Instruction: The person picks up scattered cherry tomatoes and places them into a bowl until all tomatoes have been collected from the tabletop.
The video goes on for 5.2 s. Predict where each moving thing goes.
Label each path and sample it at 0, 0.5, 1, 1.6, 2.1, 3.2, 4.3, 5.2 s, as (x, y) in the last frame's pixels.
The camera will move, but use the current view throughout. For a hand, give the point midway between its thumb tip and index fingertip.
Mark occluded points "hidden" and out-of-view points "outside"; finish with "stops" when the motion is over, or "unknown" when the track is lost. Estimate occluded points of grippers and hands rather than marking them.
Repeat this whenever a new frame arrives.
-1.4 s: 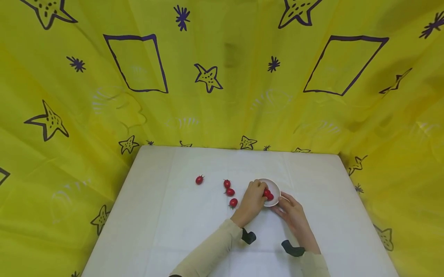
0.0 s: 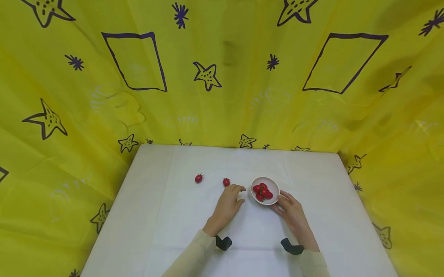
red cherry tomato: (233, 201) (233, 201) (232, 202) (237, 196) (247, 189) (260, 184) (265, 184) (261, 182)
left hand: (248, 196) (237, 203) (237, 204) (242, 198) (253, 191) (264, 185) (268, 184) (264, 183)

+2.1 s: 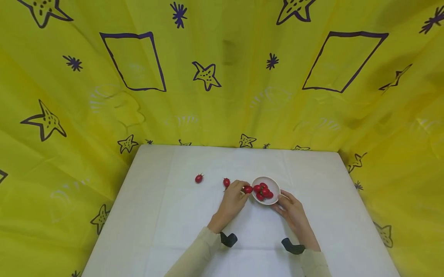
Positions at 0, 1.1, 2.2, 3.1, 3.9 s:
red cherry tomato: (248, 189) (260, 184) (265, 184) (262, 181) (261, 181)
left hand: (253, 191) (265, 184) (268, 184) (264, 182) (247, 180)

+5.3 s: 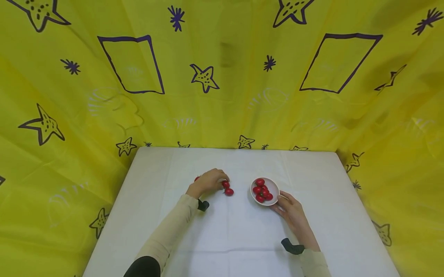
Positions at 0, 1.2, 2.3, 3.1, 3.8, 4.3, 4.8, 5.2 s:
red cherry tomato: (225, 185) (231, 181) (259, 182) (265, 187) stops
left hand: (229, 185) (236, 182) (263, 185) (268, 187) (267, 187) (256, 186) (238, 186) (230, 191)

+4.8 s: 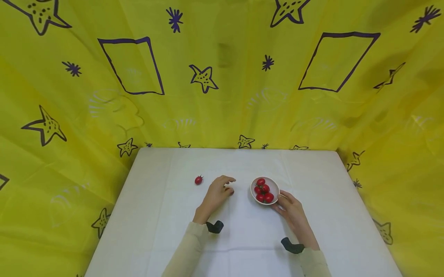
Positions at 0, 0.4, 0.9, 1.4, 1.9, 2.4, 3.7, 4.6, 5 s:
red cherry tomato: (230, 191) (230, 191) (230, 191) (229, 191) (230, 192) (231, 191) (259, 191) stops
left hand: (238, 186) (230, 190) (231, 191) (233, 192) (234, 193) (235, 192) (262, 192) stops

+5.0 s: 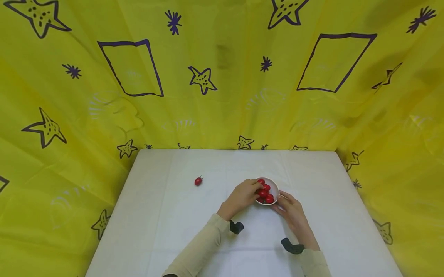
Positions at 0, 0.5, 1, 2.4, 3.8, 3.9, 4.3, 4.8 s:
red cherry tomato: (198, 181) (198, 181) (198, 181) (198, 181) (201, 182) (203, 181) (219, 183) (234, 181)
left hand: (265, 193) (258, 189) (241, 182) (201, 181) (207, 182) (209, 182) (224, 183) (241, 182)

